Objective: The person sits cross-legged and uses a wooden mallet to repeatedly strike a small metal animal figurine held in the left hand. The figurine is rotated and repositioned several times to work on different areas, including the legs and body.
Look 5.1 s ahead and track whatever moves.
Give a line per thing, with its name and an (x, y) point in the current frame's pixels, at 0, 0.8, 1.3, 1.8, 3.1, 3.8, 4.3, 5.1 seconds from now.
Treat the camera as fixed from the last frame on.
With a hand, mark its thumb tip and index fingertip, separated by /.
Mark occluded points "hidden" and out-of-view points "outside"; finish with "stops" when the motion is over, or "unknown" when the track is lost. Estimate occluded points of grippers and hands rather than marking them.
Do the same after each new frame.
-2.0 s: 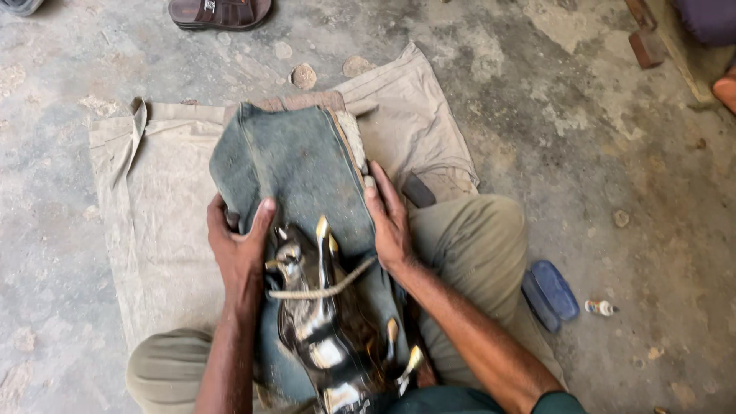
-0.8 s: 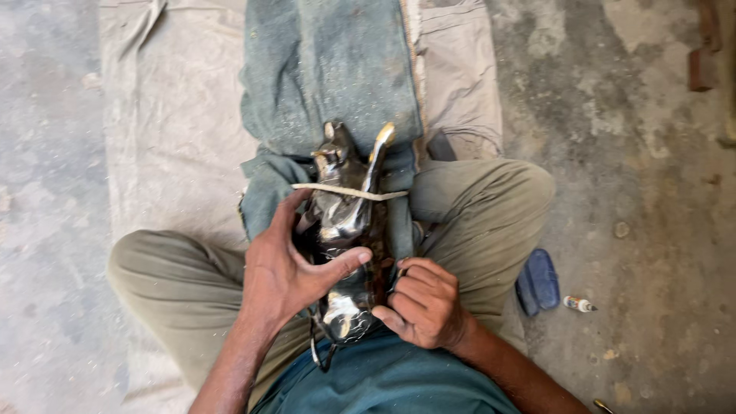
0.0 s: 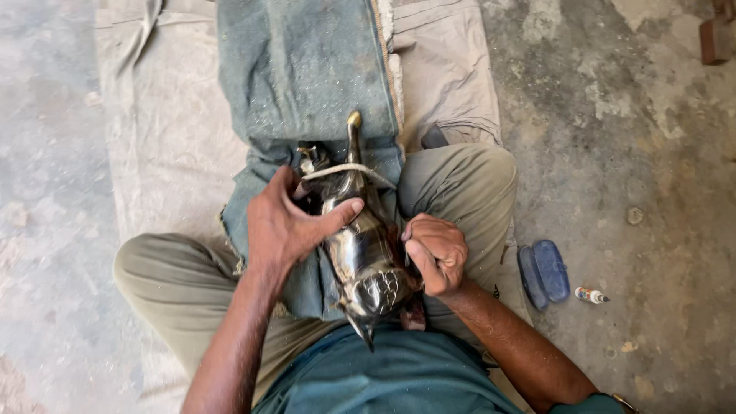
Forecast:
wooden mallet stick: hidden hidden (489, 292) (510, 269) (537, 128) (436, 160) (502, 119) (373, 145)
small metal chisel: hidden (245, 220) (291, 213) (284, 243) (316, 187) (365, 192) (339, 189) (314, 199)
left hand: (356, 208)/(308, 187) (263, 229)/(264, 214) (311, 241)/(302, 217) (311, 272)/(303, 258) (339, 214)/(322, 184) (354, 220)/(367, 179) (345, 222)/(340, 182) (333, 218)/(309, 191)
right hand: (411, 243)/(418, 258) (379, 258)/(368, 249) (489, 260)/(469, 245) (519, 253)/(500, 224) (471, 214)/(486, 169) (461, 215)/(468, 185) (458, 176)/(469, 151) (443, 164)/(455, 113)

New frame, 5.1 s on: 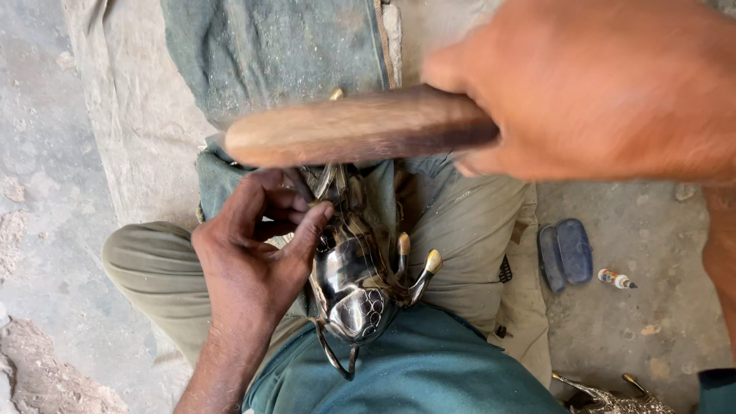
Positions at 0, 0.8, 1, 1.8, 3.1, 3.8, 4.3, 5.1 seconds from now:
wooden mallet stick: (368, 127) (378, 59) (477, 45) (497, 202) (580, 145) (381, 102) (351, 111) (567, 17)
small metal chisel: (302, 187) (312, 180) (325, 163) (393, 190) (360, 169) (322, 164) (307, 182) (309, 193)
left hand: (324, 210)/(296, 178) (336, 210)/(312, 167) (340, 207)/(321, 157) (367, 224)/(397, 174) (356, 215)/(361, 157) (339, 210)/(322, 172) (333, 215)/(309, 183) (339, 216)/(318, 191)
right hand: (452, 151)/(471, 86) (484, 144)/(469, 87) (498, 140)/(483, 88) (491, 261)/(505, 242) (508, 232)/(530, 187) (469, 119)/(436, 81) (440, 94)/(394, 42) (519, 56)/(533, 26)

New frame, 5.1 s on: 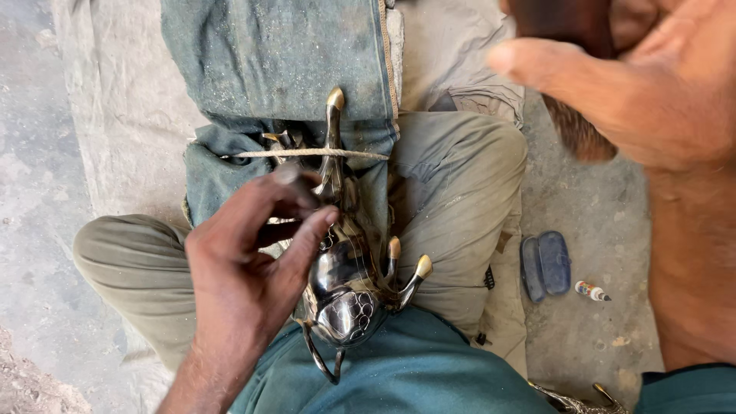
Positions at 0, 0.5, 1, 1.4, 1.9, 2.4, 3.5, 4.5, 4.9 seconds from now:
wooden mallet stick: (563, 34) (473, 94) (496, 132) (554, 190) (595, 214) (535, 96) (429, 34) (414, 34) (533, 151)
small metal chisel: (301, 190) (360, 167) (380, 173) (399, 207) (399, 206) (367, 172) (329, 173) (294, 181) (375, 176)
left hand: (331, 215)/(310, 189) (351, 214)/(360, 151) (358, 208)/(376, 158) (373, 232)/(411, 192) (372, 231)/(413, 191) (361, 220)/(369, 163) (344, 220)/(322, 176) (334, 214)/(306, 199) (365, 223)/(374, 166)
right hand: (516, 68)/(531, 40) (488, 183)/(490, 154) (494, 214)/(484, 177) (491, 244)/(500, 211) (498, 243)/(517, 213) (509, 182)/(502, 146) (481, 104)/(443, 60) (498, 108)/(469, 34) (499, 234)/(502, 184)

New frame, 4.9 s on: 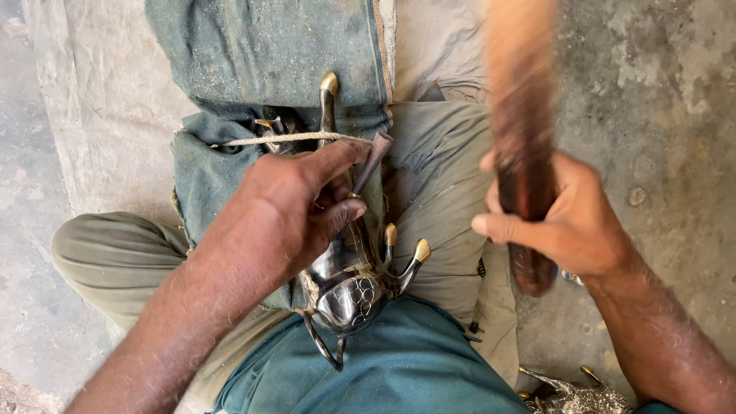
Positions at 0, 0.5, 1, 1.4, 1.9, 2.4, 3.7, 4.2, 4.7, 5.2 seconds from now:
wooden mallet stick: (523, 138) (488, 226) (539, 273) (503, 241) (470, 172) (389, 123) (613, 151) (583, 192) (636, 275) (627, 285)
small metal chisel: (369, 166) (407, 207) (413, 243) (410, 221) (361, 188) (306, 189) (366, 171) (395, 203) (406, 232) (373, 207)
left hand: (360, 213)/(368, 156) (371, 230)/(413, 191) (391, 221)/(446, 239) (377, 226)/(426, 214) (346, 228)/(364, 173) (332, 227)/(307, 183) (360, 219)/(368, 169) (361, 225)/(400, 182) (375, 235)/(420, 214) (348, 222)/(371, 200)
right hand: (492, 221)/(494, 171) (490, 277)/(504, 258) (491, 292)/(511, 278) (503, 290)/(516, 273) (509, 223)/(517, 156) (462, 148)/(435, 94) (517, 231)/(537, 181) (495, 270)/(511, 251) (521, 272)/(538, 265) (509, 268)/(533, 263)

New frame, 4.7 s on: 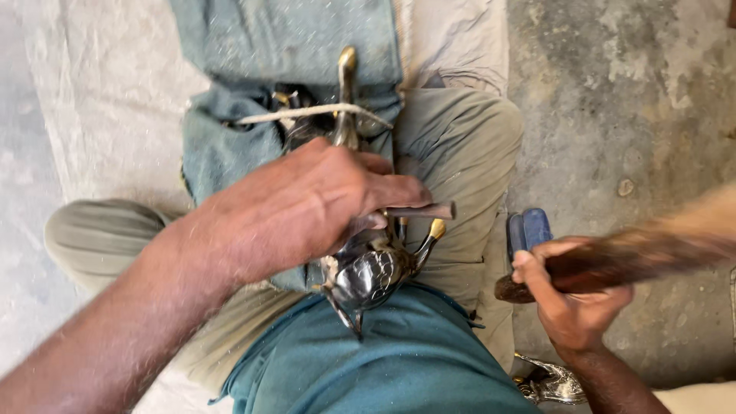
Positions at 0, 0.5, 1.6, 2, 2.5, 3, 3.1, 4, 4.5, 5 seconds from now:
wooden mallet stick: (633, 255) (624, 264) (352, 92) (544, 11) (560, 182) (514, 232) (599, 207) (458, 100) (384, 57) (631, 84)
small metal chisel: (419, 212) (390, 183) (312, 172) (302, 165) (385, 150) (405, 207) (411, 205) (355, 162) (319, 175) (378, 169)
left hand: (387, 214)/(433, 194) (364, 199)/(388, 176) (346, 200)/(317, 182) (347, 195)/(321, 159) (375, 199)/(388, 151) (379, 219)/(428, 192) (380, 219)/(428, 186) (358, 205)/(352, 150) (348, 208)/(314, 165) (370, 212)/(370, 154)
right hand: (522, 256)/(539, 248) (510, 253)/(534, 246) (490, 77)/(470, 30) (548, 98)/outside (526, 263)/(548, 215) (523, 260)/(553, 220) (524, 254)/(551, 220) (538, 146)/(522, 76) (499, 110)/(464, 47) (559, 150)/(577, 73)

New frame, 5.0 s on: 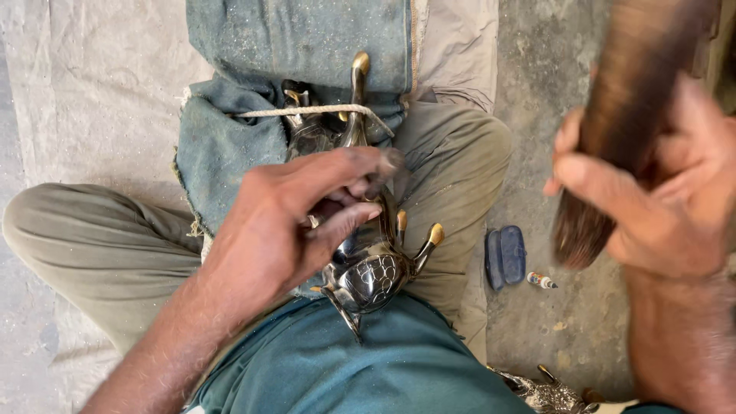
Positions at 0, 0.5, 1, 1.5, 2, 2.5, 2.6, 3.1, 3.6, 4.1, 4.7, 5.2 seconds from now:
wooden mallet stick: (621, 115) (565, 210) (594, 251) (620, 294) (630, 158) (513, 8) (383, 104) (421, 88) (570, 126) (509, 222) (491, 122) (410, 53)
small metal chisel: (383, 175) (410, 190) (416, 215) (413, 238) (299, 158) (291, 168) (301, 179) (319, 161) (392, 169) (393, 202) (359, 171) (314, 161)
left hand: (370, 218)/(377, 159) (385, 222)/(428, 176) (379, 221)/(435, 199) (359, 210)/(428, 223) (327, 193)/(303, 165) (327, 197)/(294, 170) (330, 198)/(296, 168) (343, 199)/(320, 148) (372, 207)/(401, 150) (370, 218)/(410, 182) (355, 207)/(362, 151) (341, 203)/(317, 150)
right hand: (554, 170)/(574, 101) (500, 267)/(519, 237) (490, 272)/(504, 263) (502, 269)/(522, 263) (537, 233)/(574, 186) (497, 69)/(497, 1) (487, 72)/(487, 16) (498, 86)/(487, 29) (537, 228)/(562, 155) (533, 256)/(559, 199) (544, 182)/(554, 120) (503, 119)/(480, 54)

